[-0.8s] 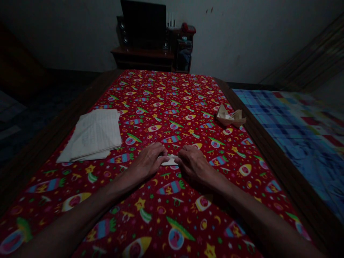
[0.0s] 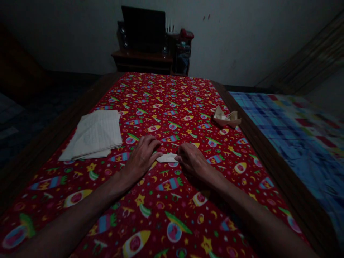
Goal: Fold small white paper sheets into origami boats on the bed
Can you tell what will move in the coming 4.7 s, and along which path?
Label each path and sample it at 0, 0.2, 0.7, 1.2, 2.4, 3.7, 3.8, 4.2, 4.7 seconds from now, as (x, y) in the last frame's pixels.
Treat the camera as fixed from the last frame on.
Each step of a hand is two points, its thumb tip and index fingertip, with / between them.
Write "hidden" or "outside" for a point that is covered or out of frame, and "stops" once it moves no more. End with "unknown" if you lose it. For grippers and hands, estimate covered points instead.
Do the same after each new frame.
folded paper boat: (168, 158) (175, 157) (169, 158) (168, 158) (170, 157) (173, 160) (173, 160) (174, 160) (175, 154)
left hand: (161, 152)/(162, 147) (168, 167)/(174, 156) (162, 174)/(169, 161) (163, 176)/(168, 161) (158, 157)/(161, 157) (164, 159)/(167, 157) (164, 159)/(167, 156) (165, 158)/(167, 155) (162, 151)/(162, 147)
right hand: (179, 157)/(180, 158) (178, 157)/(180, 158) (181, 170)/(171, 163) (182, 178)/(171, 163) (190, 162)/(192, 169) (187, 164)/(190, 170) (186, 164)/(190, 169) (183, 161)/(181, 159) (184, 153)/(182, 156)

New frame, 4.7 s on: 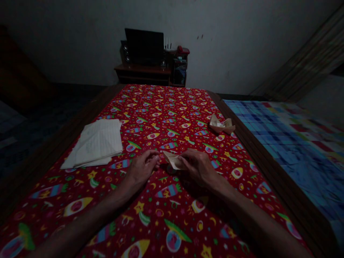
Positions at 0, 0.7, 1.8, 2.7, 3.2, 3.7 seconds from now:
folded paper boat: (174, 161) (184, 149) (183, 152) (185, 150) (186, 153) (186, 154)
left hand: (161, 157)/(161, 154) (181, 149)/(180, 146) (179, 151)/(178, 151) (179, 154)/(185, 158) (182, 156)/(189, 153) (180, 156)/(187, 153)
right hand: (182, 160)/(180, 162) (191, 150)/(188, 155) (189, 151)/(187, 155) (189, 154)/(184, 162) (188, 158)/(187, 163) (187, 158)/(187, 166)

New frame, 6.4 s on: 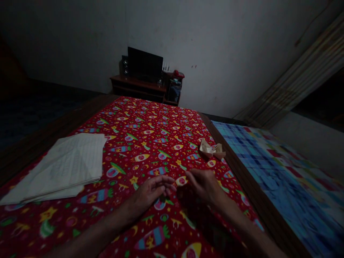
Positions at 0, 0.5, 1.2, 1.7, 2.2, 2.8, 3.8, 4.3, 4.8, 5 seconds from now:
left hand: (169, 185)/(174, 183) (166, 186)/(171, 186) (167, 187)/(171, 188) (167, 187)/(172, 189) (167, 188)/(172, 189) (167, 189)/(172, 190) (83, 186)/(89, 169) (94, 177)/(98, 162) (94, 176)/(95, 165) (95, 174)/(96, 166)
right hand: (189, 171)/(192, 182) (209, 157)/(206, 152) (212, 147)/(211, 147) (213, 149)/(210, 148) (210, 148)/(211, 149) (206, 145)/(207, 152) (165, 213)/(168, 217) stops

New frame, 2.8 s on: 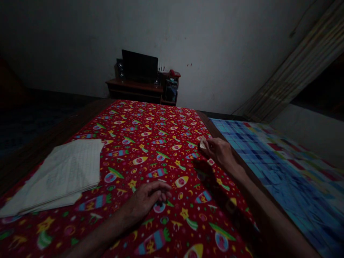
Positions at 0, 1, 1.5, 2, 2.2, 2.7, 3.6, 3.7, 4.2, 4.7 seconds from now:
left hand: (165, 191)/(171, 192) (81, 193)/(86, 175) (93, 183)/(96, 167) (92, 183)/(93, 171) (93, 180)/(94, 172) unknown
right hand: (204, 144)/(205, 151) (165, 215)/(169, 219) stops

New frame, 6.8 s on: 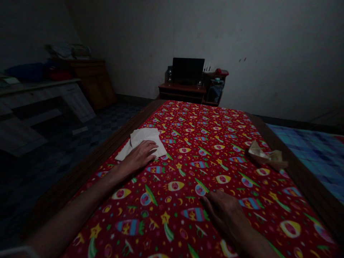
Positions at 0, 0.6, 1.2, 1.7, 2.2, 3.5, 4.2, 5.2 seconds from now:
stack of white paper sheets: (141, 143) (148, 147) stops
creased white paper sheet: hidden hidden (148, 141) (148, 142) (148, 142) (183, 168) stops
left hand: (154, 156)/(157, 150) (156, 155)/(157, 153) (157, 156)/(156, 158) (156, 156)/(155, 161) (154, 154)/(154, 157) (182, 190)/(182, 190) (195, 196)/(192, 191) (194, 194)/(190, 192)
right hand: (205, 200)/(208, 206) (205, 200)/(207, 205) (205, 200)/(208, 206) (205, 200)/(208, 206) (205, 200)/(208, 206) (195, 178)/(199, 191) (194, 180)/(199, 190) (198, 193)/(195, 203)

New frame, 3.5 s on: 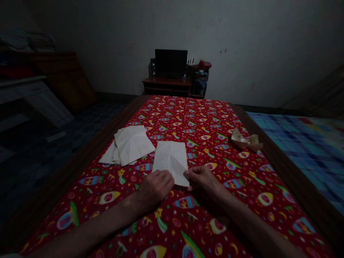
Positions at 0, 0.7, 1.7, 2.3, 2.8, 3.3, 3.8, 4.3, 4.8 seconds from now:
creased white paper sheet: (171, 163) (171, 163) (170, 163) (170, 163) (178, 171) (170, 165) (179, 170) (183, 176) (186, 187)
creased white paper sheet: (170, 161) (171, 162) (171, 162) (170, 162) (169, 157) (129, 100) (126, 144) (128, 150) (128, 150)
left hand: (173, 183)/(173, 183) (185, 186)/(182, 182) (184, 185)/(181, 183) (188, 192)/(182, 182) (173, 169)/(173, 168) (107, 135)/(105, 126) (138, 160)/(139, 161) (159, 193)/(169, 169) (174, 195)/(190, 186)
right hand: (184, 170)/(188, 181) (183, 172)/(189, 180) (187, 183)/(185, 192) (182, 183)/(185, 191) (186, 183)/(188, 187) (188, 183)/(189, 188) (196, 187)/(200, 195) (202, 192)/(205, 207) (211, 197)/(212, 217)

